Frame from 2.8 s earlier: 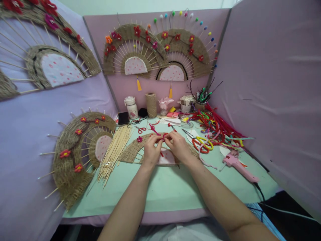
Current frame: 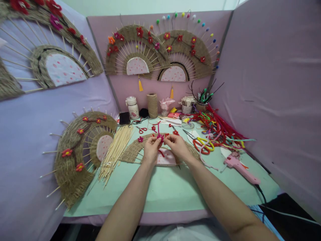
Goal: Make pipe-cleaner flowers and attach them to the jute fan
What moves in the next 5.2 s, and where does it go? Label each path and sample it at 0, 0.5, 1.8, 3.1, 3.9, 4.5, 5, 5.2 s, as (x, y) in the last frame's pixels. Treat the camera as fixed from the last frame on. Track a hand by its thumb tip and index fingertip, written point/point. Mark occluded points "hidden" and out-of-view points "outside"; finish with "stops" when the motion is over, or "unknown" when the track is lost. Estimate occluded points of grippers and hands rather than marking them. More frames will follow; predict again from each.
magenta pipe-cleaner flower: (160, 137) (167, 139) (167, 140) (165, 140) (165, 141) (162, 138) (164, 141) (164, 141)
left hand: (162, 138)/(158, 139) (169, 142)/(166, 140) (169, 144)/(166, 140) (166, 142)/(166, 139) (168, 143)/(166, 141) (163, 140)/(163, 139) (163, 142)/(166, 139) (164, 142)/(166, 140)
right hand: (165, 138)/(165, 143) (167, 137)/(167, 139) (172, 139)/(169, 138) (170, 140)/(166, 138) (169, 141)/(168, 141) (168, 139)/(166, 138) (167, 140)/(167, 142) (167, 140)/(167, 142)

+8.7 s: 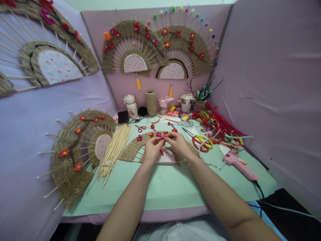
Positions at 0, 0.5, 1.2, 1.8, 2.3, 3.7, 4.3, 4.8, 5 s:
magenta pipe-cleaner flower: (162, 139) (162, 138) (160, 141) (165, 146) (169, 158) (169, 158) (166, 157) stops
small white flower stamens: hidden hidden hidden hidden hidden (158, 114) (152, 124) (157, 137) (160, 139)
left hand: (166, 140)/(164, 139) (164, 139)/(163, 139) (161, 137)/(160, 138) (165, 144)/(168, 148) (167, 159)/(167, 160) (169, 160)/(168, 160) (150, 132)/(151, 132) (156, 135)/(157, 136) (161, 137)/(161, 138)
right hand: (165, 138)/(165, 140) (164, 136)/(164, 139) (169, 116)/(170, 119) (164, 116)/(162, 118) (158, 118)/(160, 119) (158, 110)/(159, 112) (151, 121)/(153, 123) (154, 132)/(156, 134) (159, 132)/(158, 133)

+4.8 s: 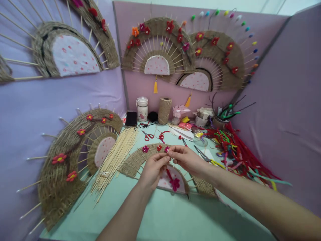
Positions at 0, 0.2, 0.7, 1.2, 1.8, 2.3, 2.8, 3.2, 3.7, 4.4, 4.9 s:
small white flower stamens: (171, 159) (174, 163) (181, 172) (179, 170) (179, 170) (180, 167) (180, 167) (181, 176) (182, 170) (181, 162) (177, 160)
left hand: (170, 156)/(170, 156) (176, 161)/(174, 160) (183, 167)/(183, 167) (182, 166)/(181, 165) (181, 166)/(180, 166) (184, 166)/(181, 166) (183, 166)/(182, 166) (186, 174)/(185, 175) (185, 172)/(183, 173) (181, 163)/(180, 162) (175, 159)/(175, 158)
right hand: (169, 152)/(169, 154) (176, 155)/(173, 154) (183, 163)/(182, 164) (184, 161)/(178, 157) (183, 164)/(176, 161) (184, 163)/(177, 158) (184, 164)/(176, 162) (185, 170)/(179, 167) (184, 167)/(183, 170) (185, 161)/(182, 163) (183, 161)/(177, 157)

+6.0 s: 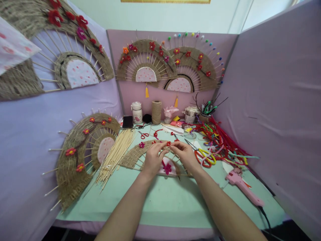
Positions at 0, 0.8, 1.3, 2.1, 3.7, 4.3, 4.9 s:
magenta pipe-cleaner flower: (168, 168) (168, 168) (168, 168) (168, 168) hidden (161, 146) (165, 149)
left hand: (168, 150)/(168, 142) (169, 150)/(168, 151) (167, 149)/(167, 149) (171, 152)/(168, 146) unknown
right hand: (171, 146)/(170, 147) (170, 149)/(170, 149) (169, 150)/(167, 146) (172, 150)/(169, 150) (174, 145)/(173, 148) (168, 153)/(165, 154) (170, 149)/(168, 150)

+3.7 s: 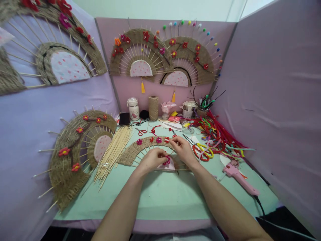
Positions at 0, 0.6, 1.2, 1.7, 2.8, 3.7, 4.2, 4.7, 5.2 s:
magenta pipe-cleaner flower: hidden (159, 143) (162, 145) (163, 143) (162, 142) (165, 148) stops
small white flower stamens: (168, 140) (161, 145) (163, 144) (164, 142) (162, 145) (165, 147) stops
right hand: (171, 141)/(171, 144) (165, 149)/(162, 150) (168, 145)/(165, 146) (168, 144)/(166, 145) (166, 145)/(165, 147) (168, 146)/(165, 147) stops

